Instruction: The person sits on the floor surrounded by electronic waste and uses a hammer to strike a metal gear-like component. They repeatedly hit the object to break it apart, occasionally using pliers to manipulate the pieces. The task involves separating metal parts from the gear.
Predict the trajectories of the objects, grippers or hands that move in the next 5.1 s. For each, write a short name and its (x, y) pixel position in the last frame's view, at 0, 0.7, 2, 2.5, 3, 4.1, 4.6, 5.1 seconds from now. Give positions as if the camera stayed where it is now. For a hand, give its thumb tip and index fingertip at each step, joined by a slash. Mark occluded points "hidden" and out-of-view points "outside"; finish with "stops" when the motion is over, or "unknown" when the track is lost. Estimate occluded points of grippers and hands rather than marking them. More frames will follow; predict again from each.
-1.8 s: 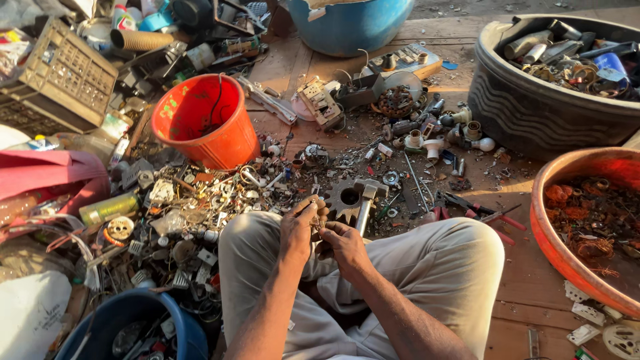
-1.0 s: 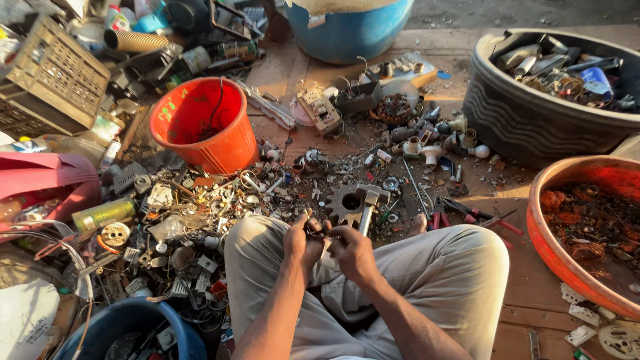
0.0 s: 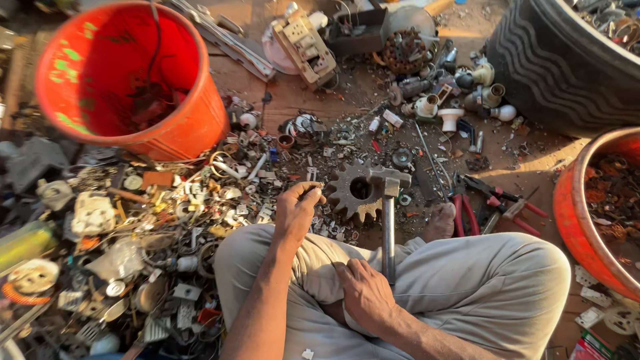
red-handled pliers: (462, 208) (462, 208) (462, 208) (462, 208) (449, 219) (378, 215) (382, 216) (374, 227)
small dark metal component: (315, 193) (328, 193) (332, 206) (348, 191) (337, 189) (340, 187) (342, 191) (343, 193)
left hand: (317, 191)/(322, 188) (330, 193)/(331, 190) (330, 206)/(335, 202) (347, 197)/(349, 190) (339, 191)/(340, 186) stops
right hand: (349, 285)/(337, 264) (349, 237)/(341, 233) (417, 214)/(411, 196) (463, 170)/(457, 170) (447, 200)/(450, 196) (389, 243)/(387, 221) (396, 239)/(392, 222) (375, 251)/(369, 240)

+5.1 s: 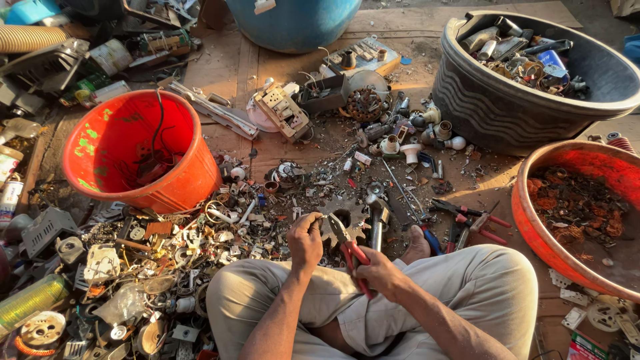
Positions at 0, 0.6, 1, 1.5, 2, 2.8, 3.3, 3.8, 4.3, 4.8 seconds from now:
red-handled pliers: (349, 249) (352, 243) (353, 241) (354, 242) (354, 244) (356, 244) (357, 243) (358, 239) (349, 252) (354, 252)
right hand: (355, 274)/(349, 264) (351, 270)/(348, 262) (359, 265)/(361, 257) (362, 268)/(368, 260) (360, 269)/(368, 261) (372, 267)/(370, 253) (363, 267)/(367, 259) (362, 265)/(361, 260) (359, 277)/(351, 266) (352, 272)/(352, 268)

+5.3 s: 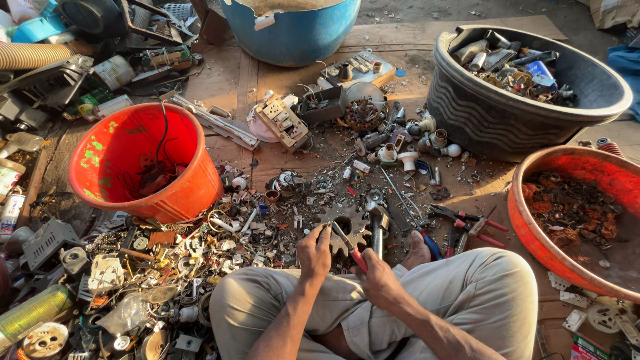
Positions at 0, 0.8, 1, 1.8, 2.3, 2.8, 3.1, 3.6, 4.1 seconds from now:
red-handled pliers: (353, 251) (351, 269) (350, 273) (339, 277) stops
small dark metal component: (325, 228) (316, 229) (313, 239) (365, 252) (376, 245) (443, 201) hidden hidden hidden
left hand: (327, 229)/(326, 224) (318, 230)/(319, 224) (302, 227)/(312, 227) (351, 232)/(372, 239) (282, 213)/(305, 213) (278, 216)/(286, 221) (285, 216)/(292, 221) (293, 227)/(284, 241) (297, 229)/(286, 224)
right hand: (357, 269)/(364, 261) (355, 279)/(347, 272) (352, 285)/(355, 277) (379, 238)/(359, 242) (399, 228)/(375, 231) (494, 195)/(452, 189) (486, 180)/(479, 182) (383, 231)/(376, 218) (423, 168)/(425, 158)

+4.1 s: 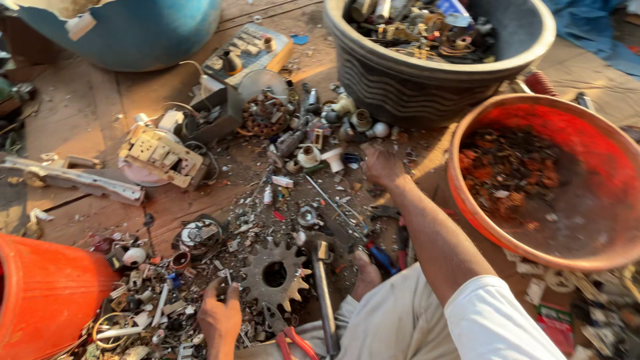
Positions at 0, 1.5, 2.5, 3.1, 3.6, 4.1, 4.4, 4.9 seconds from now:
steel hammer: (322, 282) (322, 282) (286, 277) (286, 277) (284, 279) (283, 291) (279, 289) (287, 301)
left hand: (234, 285)/(221, 281) (264, 288)/(261, 267) (264, 281)/(255, 264) (259, 282)/(251, 264) (268, 282)/(257, 266) (266, 286)/(253, 268) (268, 282)/(256, 264) (267, 286)/(255, 270)
right hand: (364, 163)/(364, 149) (276, 294)/(267, 264) (292, 290)/(299, 286) (288, 293)/(302, 282) (291, 297)/(302, 284) (288, 308)/(299, 296) (289, 308)/(301, 295) (289, 317)/(297, 298)

